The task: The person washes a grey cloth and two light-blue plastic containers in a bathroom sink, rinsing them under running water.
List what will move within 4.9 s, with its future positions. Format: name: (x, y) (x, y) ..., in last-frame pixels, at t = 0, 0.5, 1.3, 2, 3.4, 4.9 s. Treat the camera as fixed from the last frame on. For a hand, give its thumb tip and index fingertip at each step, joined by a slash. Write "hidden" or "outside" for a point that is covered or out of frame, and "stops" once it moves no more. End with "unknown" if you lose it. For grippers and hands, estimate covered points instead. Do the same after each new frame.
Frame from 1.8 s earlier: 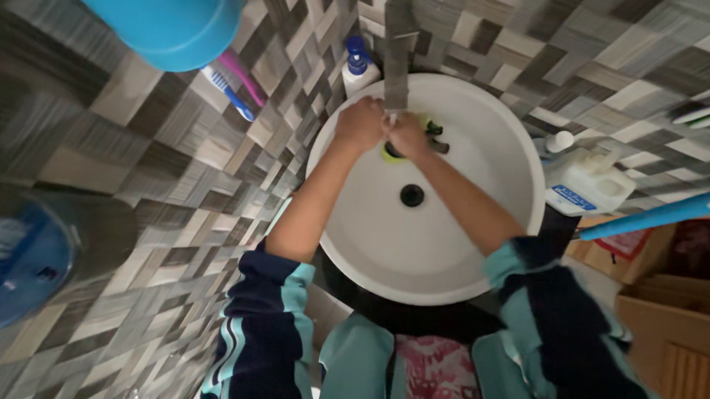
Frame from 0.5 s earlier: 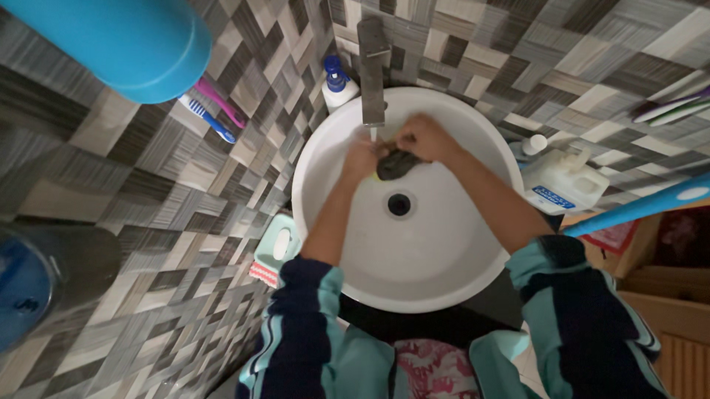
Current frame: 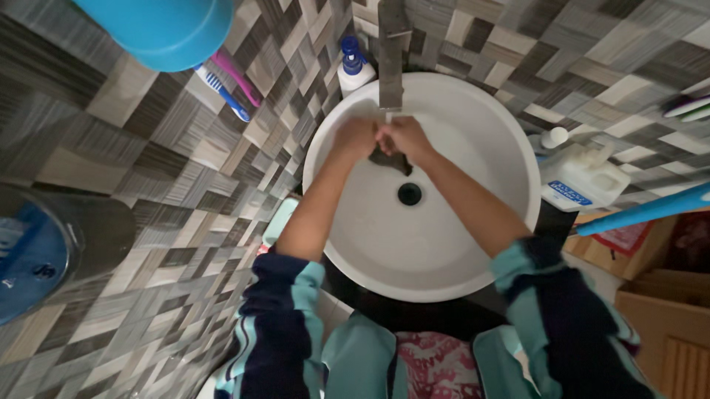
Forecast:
grey and lime-green cloth: (390, 157) (393, 157) (390, 159) (397, 154) (404, 149) (434, 124)
left hand: (375, 136)/(376, 138) (385, 140)/(371, 118) (373, 137)/(364, 135) (379, 135)/(380, 128) (386, 118)/(391, 114) (411, 117)/(408, 119)
right hand: (382, 126)/(382, 136) (374, 136)/(373, 134) (374, 140)/(375, 146) (444, 183)/(454, 182) (405, 100)/(405, 101) (432, 73)/(444, 77)

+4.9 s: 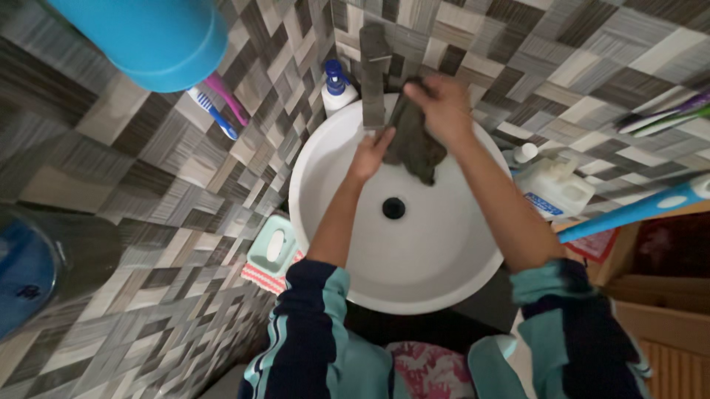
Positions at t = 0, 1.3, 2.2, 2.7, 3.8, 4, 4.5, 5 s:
grey and lime-green cloth: (413, 139) (416, 126) (408, 139) (398, 172) (402, 156) (398, 168) (397, 132) (388, 151)
left hand: (391, 133)/(388, 135) (373, 140)/(371, 138) (385, 137)/(388, 137) (379, 133)/(378, 126) (378, 134)/(373, 122) (392, 131)/(387, 131) (389, 146)/(378, 122) (360, 149)/(367, 135)
right hand: (408, 91)/(420, 94) (449, 73)/(453, 72) (420, 76)/(423, 83) (389, 157)/(402, 125) (404, 144)/(410, 118) (384, 159)/(389, 141) (411, 132)/(413, 106) (382, 165)/(382, 163)

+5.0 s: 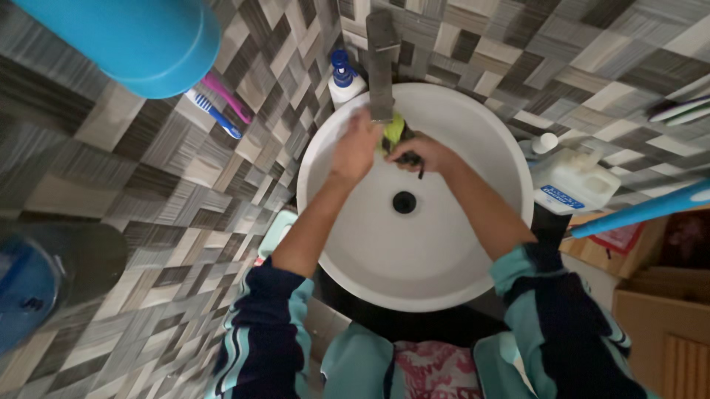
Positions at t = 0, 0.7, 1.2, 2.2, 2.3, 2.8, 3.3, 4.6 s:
grey and lime-green cloth: (398, 142) (390, 151) (391, 162) (396, 165) (390, 161) (388, 163) (388, 155) (420, 132)
left hand: (369, 141)/(377, 126) (384, 165)/(382, 157) (368, 161)/(366, 159) (379, 143)/(379, 139) (378, 137)/(380, 133) (370, 136)/(373, 130) (374, 127)/(372, 125) (400, 131)/(398, 128)
right hand: (391, 157)/(392, 155) (393, 148)/(392, 146) (364, 113)/(370, 127) (401, 153)/(395, 136) (401, 152)/(392, 134) (388, 133)/(389, 128) (392, 112)/(384, 112) (417, 68)/(427, 67)

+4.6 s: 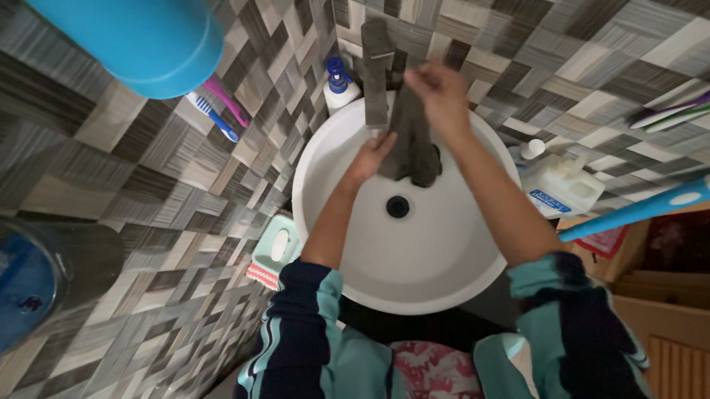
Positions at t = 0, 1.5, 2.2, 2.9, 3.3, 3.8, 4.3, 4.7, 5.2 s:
grey and lime-green cloth: (412, 139) (412, 143) (407, 136) (397, 170) (403, 143) (404, 147) (397, 156) (407, 131) (384, 151)
left hand: (392, 137)/(390, 135) (367, 132)/(364, 131) (388, 139)/(385, 150) (386, 129)/(382, 127) (385, 130)/(379, 137) (379, 138)/(367, 140) (371, 132)/(368, 120) (391, 140)/(394, 129) (364, 155)/(356, 117)
right hand: (408, 77)/(417, 76) (438, 99)/(449, 95) (417, 81)/(425, 85) (379, 150)/(382, 122) (418, 101)/(417, 90) (417, 121)/(419, 109) (390, 145)/(397, 129) (417, 127)/(421, 108) (383, 159)/(378, 146)

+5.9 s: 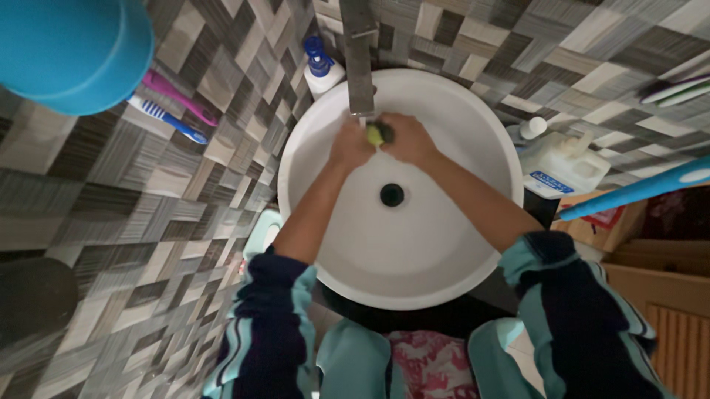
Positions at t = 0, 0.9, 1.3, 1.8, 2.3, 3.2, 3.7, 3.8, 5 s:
left hand: (368, 139)/(367, 126) (359, 138)/(364, 109) (362, 143)/(363, 138) (361, 136)/(371, 109) (364, 141)/(358, 139) (338, 125)/(333, 118) (334, 119)/(333, 119) (343, 122)/(339, 124) (369, 142)/(373, 126)
right hand: (382, 142)/(379, 126) (376, 144)/(374, 132) (374, 161)/(376, 150) (376, 144)/(377, 125) (380, 143)/(381, 137) (330, 171)/(326, 145) (342, 170)/(340, 164) (356, 124)/(352, 125) (369, 106)/(382, 120)

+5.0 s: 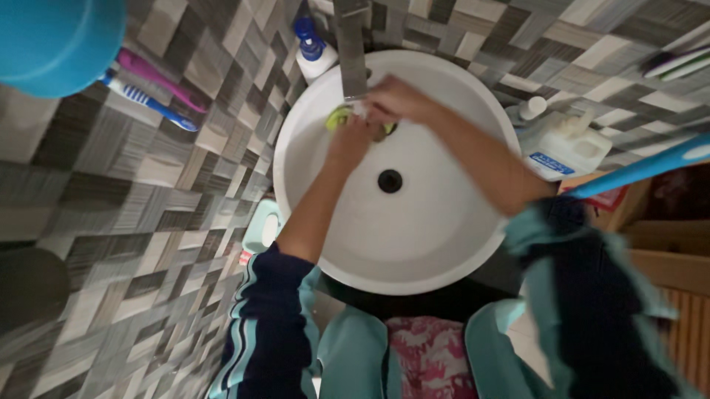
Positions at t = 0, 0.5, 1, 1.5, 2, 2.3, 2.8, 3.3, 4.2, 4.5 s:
grey and lime-green cloth: (363, 122) (380, 122) (378, 139) (365, 142) (391, 104) (388, 131) (394, 112) (413, 101) (406, 94) (380, 139)
left hand: (365, 136)/(369, 120) (362, 123)/(367, 106) (365, 112)/(367, 114) (347, 102)/(351, 100) (362, 114)/(362, 110) (352, 105)/(350, 100) (375, 101)/(384, 101) (357, 111)/(355, 109) (369, 119)/(360, 105) (361, 109)/(357, 94)
right hand: (363, 99)/(376, 112) (397, 132)/(391, 114) (370, 98)/(371, 114) (366, 112)/(367, 114) (412, 16)/(415, 24) (405, 108)/(417, 103) (385, 50)/(396, 60) (443, 21)/(449, 19) (442, 14)/(448, 23) (403, 131)/(413, 118)

